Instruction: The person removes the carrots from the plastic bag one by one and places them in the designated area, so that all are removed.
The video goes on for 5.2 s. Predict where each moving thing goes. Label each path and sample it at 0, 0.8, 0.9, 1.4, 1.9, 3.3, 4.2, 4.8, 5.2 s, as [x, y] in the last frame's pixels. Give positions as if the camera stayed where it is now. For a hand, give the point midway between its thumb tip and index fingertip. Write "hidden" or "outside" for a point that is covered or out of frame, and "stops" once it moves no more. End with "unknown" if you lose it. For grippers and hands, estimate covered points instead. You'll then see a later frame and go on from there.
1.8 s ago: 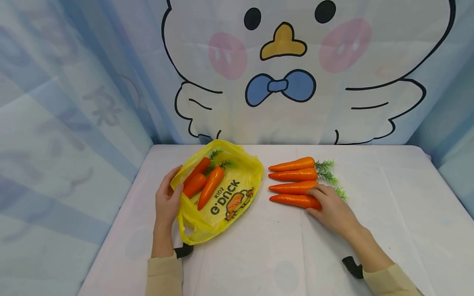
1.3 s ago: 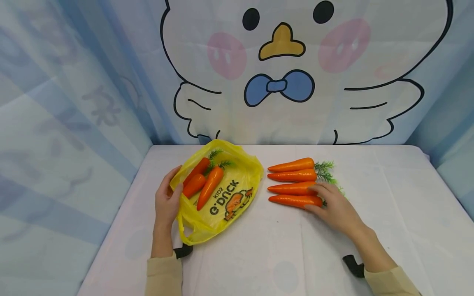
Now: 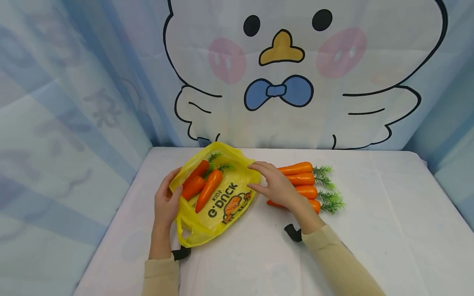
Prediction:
orange carrot with green leaves: [210, 188] [210, 188] [210, 188] [210, 188] [209, 190] [215, 196] [213, 193] [216, 189] [227, 182]
right hand: [250, 177] [219, 177] [218, 177] [214, 179] [212, 182] [218, 189] [218, 189] [223, 185] [234, 179]

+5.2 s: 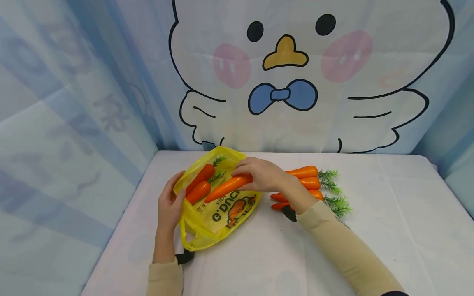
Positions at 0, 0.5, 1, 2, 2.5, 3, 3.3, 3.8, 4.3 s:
orange carrot with green leaves: [230, 186] [263, 171] [303, 163] [350, 173] [365, 178] stops
right hand: [238, 183] [270, 171] [310, 164] [356, 174] [369, 178] [370, 180] [366, 179] [365, 178] [363, 172]

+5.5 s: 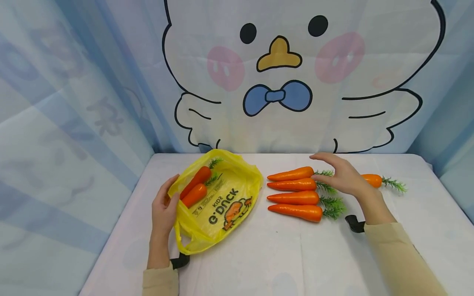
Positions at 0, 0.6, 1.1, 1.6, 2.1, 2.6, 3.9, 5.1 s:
right hand: [312, 168] [280, 168] [253, 174] [233, 180] [223, 183] [217, 184] [198, 191] [205, 196]

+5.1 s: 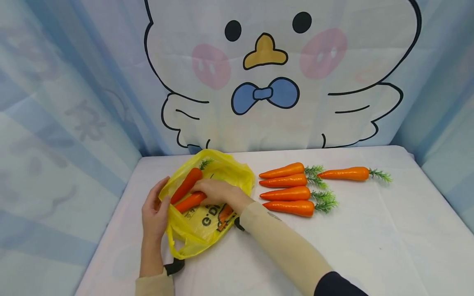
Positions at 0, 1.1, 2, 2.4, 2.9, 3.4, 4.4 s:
orange carrot with green leaves: [189, 203] [203, 188] [246, 180] [269, 176] [293, 176] [324, 179] [352, 184]
right hand: [196, 198] [216, 184] [258, 179] [281, 178] [306, 177] [333, 181] [362, 185]

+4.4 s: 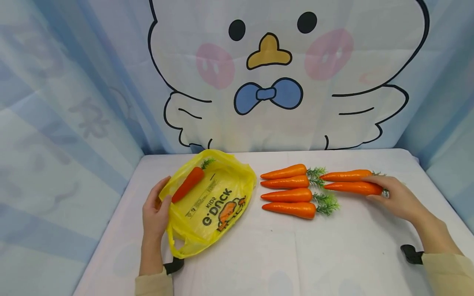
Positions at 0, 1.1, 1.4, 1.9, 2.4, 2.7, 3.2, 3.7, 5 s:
right hand: [365, 188] [366, 191] [365, 190] [356, 182] [329, 176] [306, 172] [268, 170] [241, 177] [233, 180]

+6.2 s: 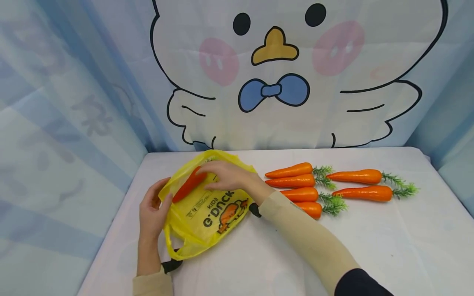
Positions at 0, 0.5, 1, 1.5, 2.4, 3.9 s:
orange carrot with green leaves: [190, 183] [190, 183] [190, 186] [190, 186] [193, 194] [223, 185]
right hand: [202, 181] [197, 181] [196, 181] [197, 181] [202, 187] [233, 181]

